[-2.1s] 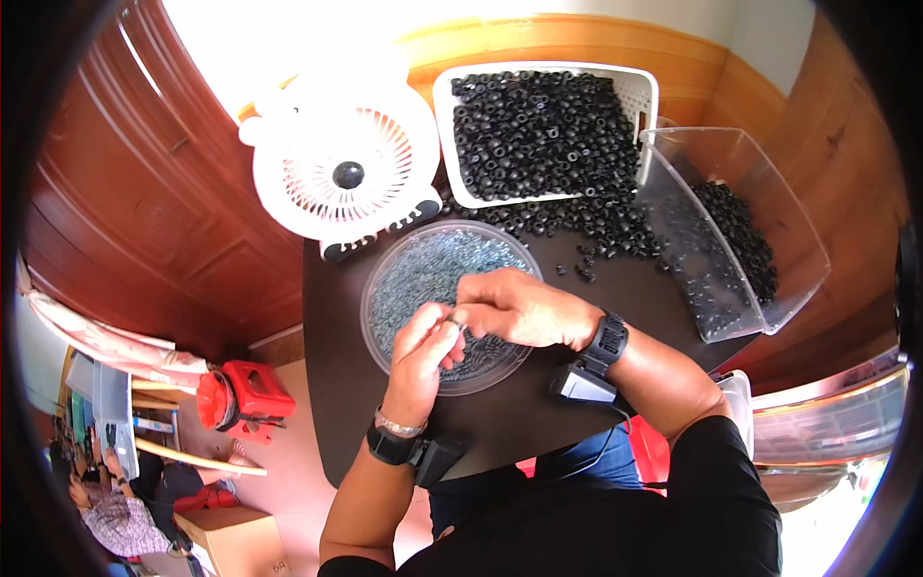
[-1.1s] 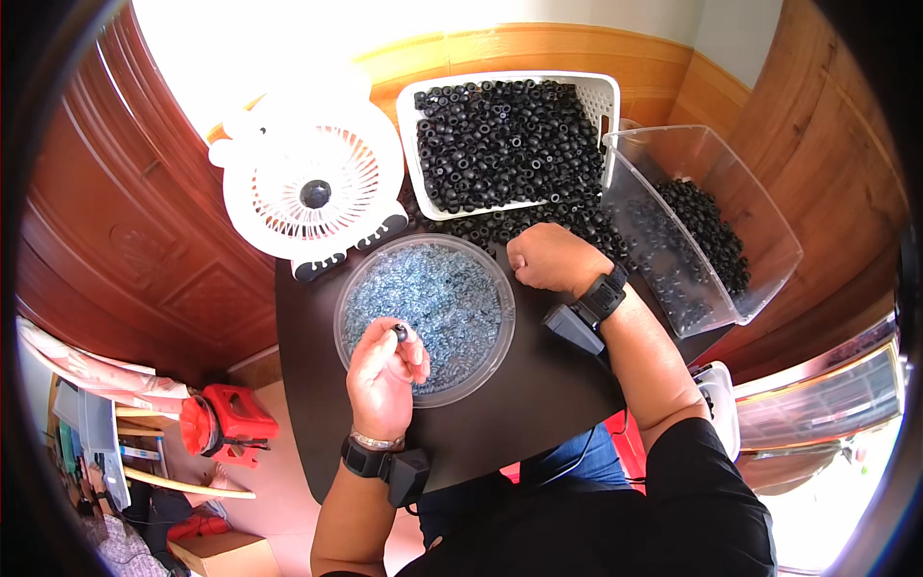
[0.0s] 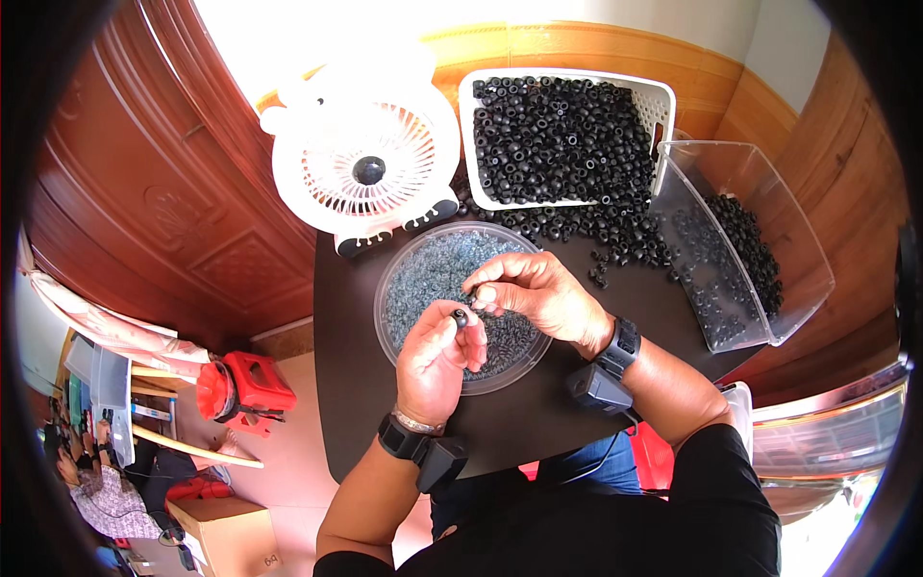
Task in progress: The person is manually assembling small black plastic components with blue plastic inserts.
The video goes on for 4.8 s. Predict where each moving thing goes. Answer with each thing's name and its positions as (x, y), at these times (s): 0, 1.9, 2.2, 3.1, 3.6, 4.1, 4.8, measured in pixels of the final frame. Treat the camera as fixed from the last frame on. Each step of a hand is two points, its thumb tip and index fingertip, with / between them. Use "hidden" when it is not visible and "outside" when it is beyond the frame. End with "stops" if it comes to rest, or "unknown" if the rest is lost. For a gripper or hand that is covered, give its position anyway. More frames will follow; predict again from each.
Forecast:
black plastic ring: (459, 317) (467, 321) (467, 323) (459, 321) (458, 332) (470, 312) (466, 337)
small black plastic insert: (472, 297) (465, 311) (463, 313) (458, 316) (464, 308) (469, 300) hidden
left hand: (446, 318)/(468, 319) (450, 320)/(475, 315) (448, 320)/(476, 312) (440, 318)/(467, 314) (442, 324)/(471, 310) (445, 324)/(481, 325) (446, 336)/(480, 341)
right hand: (483, 297)/(467, 288) (475, 315)/(462, 306) (474, 311)/(460, 306) (467, 334)/(458, 304) (465, 340)/(450, 316) (468, 331)/(473, 293) (469, 349)/(464, 315)

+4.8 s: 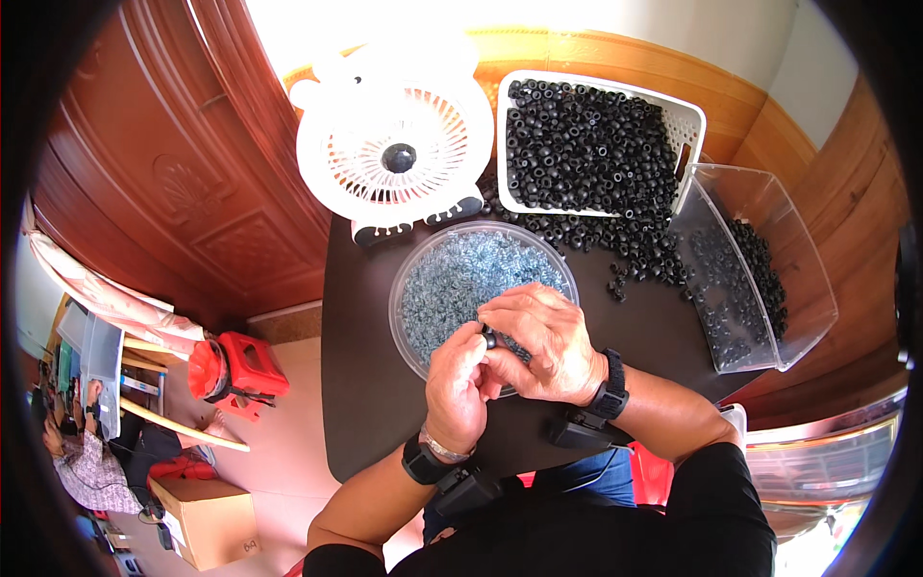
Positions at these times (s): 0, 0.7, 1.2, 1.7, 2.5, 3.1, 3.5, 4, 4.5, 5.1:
small black plastic insert: hidden hidden hidden (490, 317) (495, 330) (499, 340) hidden hidden hidden hidden
left hand: (469, 337)/(501, 344) (475, 331)/(507, 335) (472, 325)/(505, 328) (469, 325)/(504, 340) (473, 332)/(502, 319) (496, 348)/(504, 341) (485, 332)/(491, 330) (493, 332)/(512, 355) (488, 321)/(511, 343) (494, 326)/(495, 329)
right hand: (491, 351)/(492, 317) (494, 351)/(495, 316) (490, 347)/(489, 316) (492, 342)/(494, 305) (494, 345)/(491, 312) (496, 359)/(491, 316) (505, 325)/(504, 317) (497, 330)/(522, 333) (493, 324)/(513, 324) (497, 314)/(517, 326)

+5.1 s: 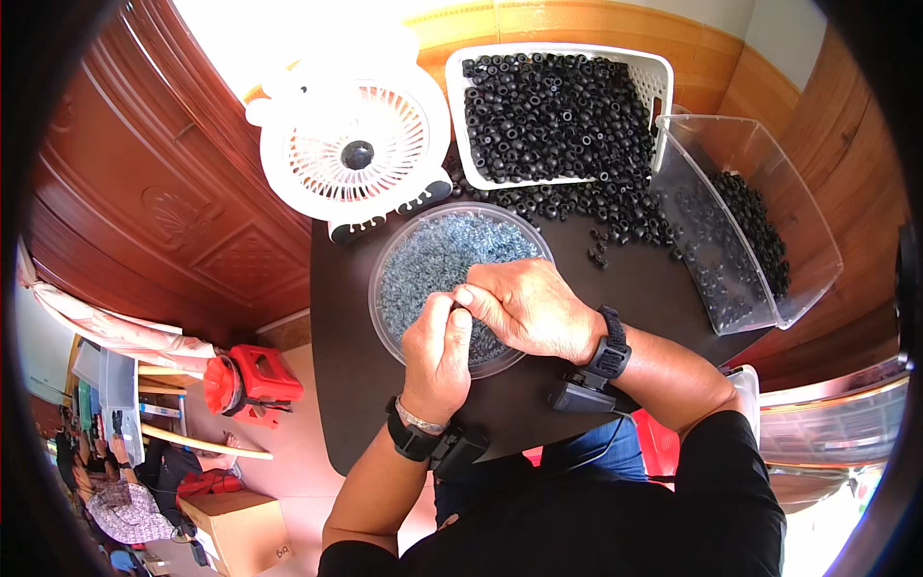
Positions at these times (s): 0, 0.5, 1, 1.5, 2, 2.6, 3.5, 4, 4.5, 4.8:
left hand: (463, 308)/(467, 311) (458, 318)/(472, 328) (453, 304)/(471, 324) (450, 305)/(468, 329) (436, 306)/(468, 298) (445, 310)/(468, 307) (447, 306)/(464, 328) (453, 309)/(474, 322) (454, 316)/(472, 316) (454, 314)/(466, 343)
right hand: (459, 295)/(487, 305) (459, 308)/(481, 320) (462, 332)/(485, 307) (466, 330)/(474, 315) (460, 323)/(471, 298) (464, 331)/(475, 304) (463, 330)/(469, 307) (467, 326)/(476, 298) (466, 332)/(477, 303) (464, 334)/(481, 320)

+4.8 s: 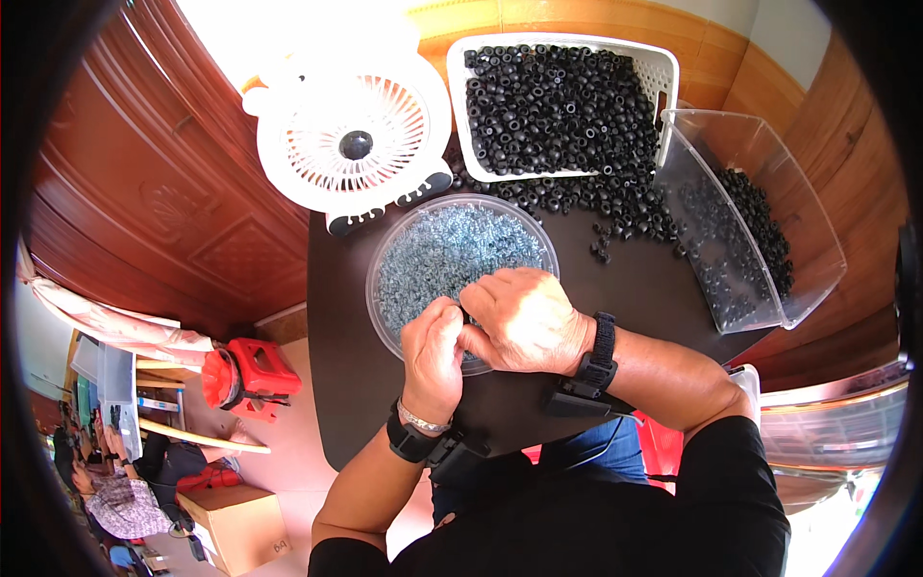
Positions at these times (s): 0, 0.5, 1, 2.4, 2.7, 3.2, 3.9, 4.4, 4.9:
black plastic ring: (464, 317) (461, 295) (454, 302) hidden hidden hidden hidden hidden hidden
black plastic ring: hidden hidden hidden hidden (621, 223) (606, 213) (468, 281) (464, 299) (453, 289)
left hand: (453, 306)/(465, 336) (446, 296)/(472, 307) (435, 303)/(470, 294) (447, 287)/(459, 303) (442, 284)/(455, 298) (448, 286)/(460, 300) (451, 285)/(471, 281) (452, 293)/(474, 294) (436, 289)/(454, 292)
right hand: (463, 326)/(481, 312) (461, 311)/(462, 286) (463, 318)/(442, 289) (672, 204)/(677, 195) (627, 231)/(628, 222) (608, 224)/(607, 209) (475, 294)/(471, 273) (464, 317)/(474, 289) (473, 307)/(468, 273)

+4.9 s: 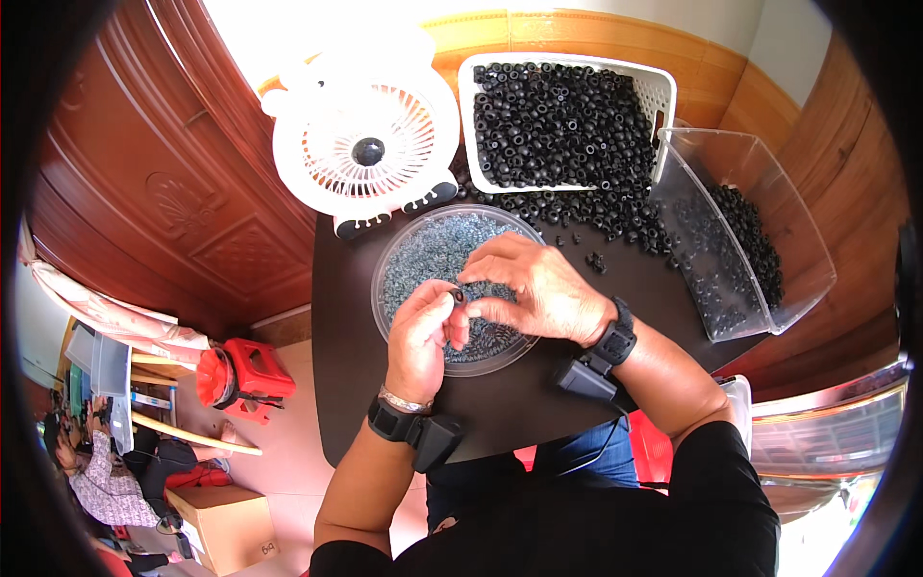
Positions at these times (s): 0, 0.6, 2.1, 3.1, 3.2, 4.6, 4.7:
black plastic ring: (457, 294) (417, 282) (466, 299) (455, 301) (457, 300) (480, 309) (479, 309)
left hand: (442, 294)/(458, 297) (403, 284)/(421, 285) (452, 299)/(470, 299) (436, 296)/(462, 290) (438, 294)/(464, 290) (468, 309)/(484, 309) (468, 309)/(484, 311)
right hand: (477, 311)/(473, 279) (483, 309)/(487, 295) (475, 280)/(486, 292) (461, 314)/(454, 288) (462, 314)/(453, 288) (481, 280)/(469, 271) (479, 287)/(470, 282)

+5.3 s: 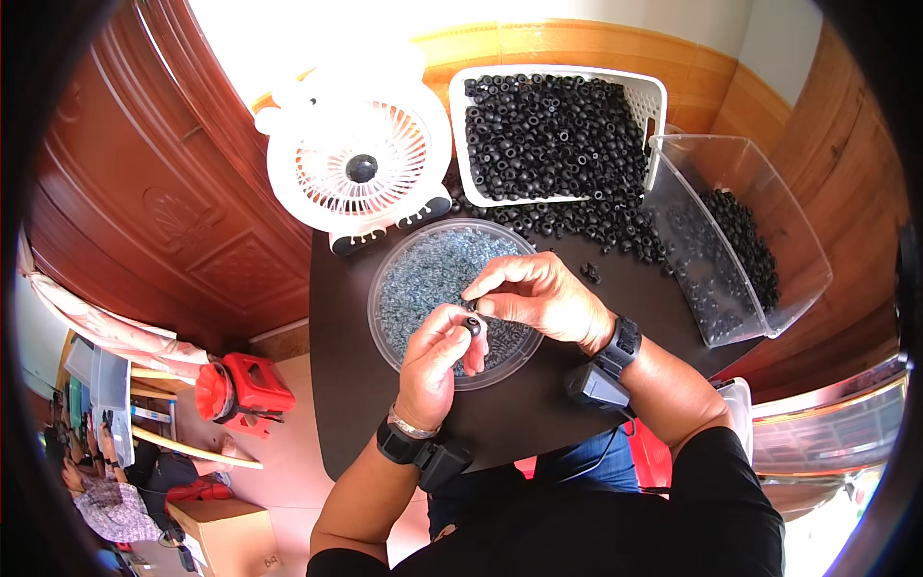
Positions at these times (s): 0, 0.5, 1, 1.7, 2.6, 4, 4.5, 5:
black plastic ring: (472, 326) (476, 326) (474, 325) (455, 314) (461, 333) (459, 337) hidden hidden
small black plastic insert: (470, 304) (475, 316) (472, 318) (456, 310) (461, 323) hidden hidden hidden
left hand: (461, 326)/(477, 328) (466, 325)/(478, 329) (467, 324)/(477, 329) (445, 316)/(463, 319) (440, 323)/(475, 326) (434, 327)/(472, 323) (438, 320)/(472, 328) (440, 312)/(465, 324)
right hand: (483, 310)/(466, 296) (487, 320)/(471, 312) (479, 322)/(467, 314) (466, 329)/(462, 306) (461, 353)/(462, 318) (464, 349)/(461, 320) (718, 167)/(737, 138) (615, 237)/(613, 233)

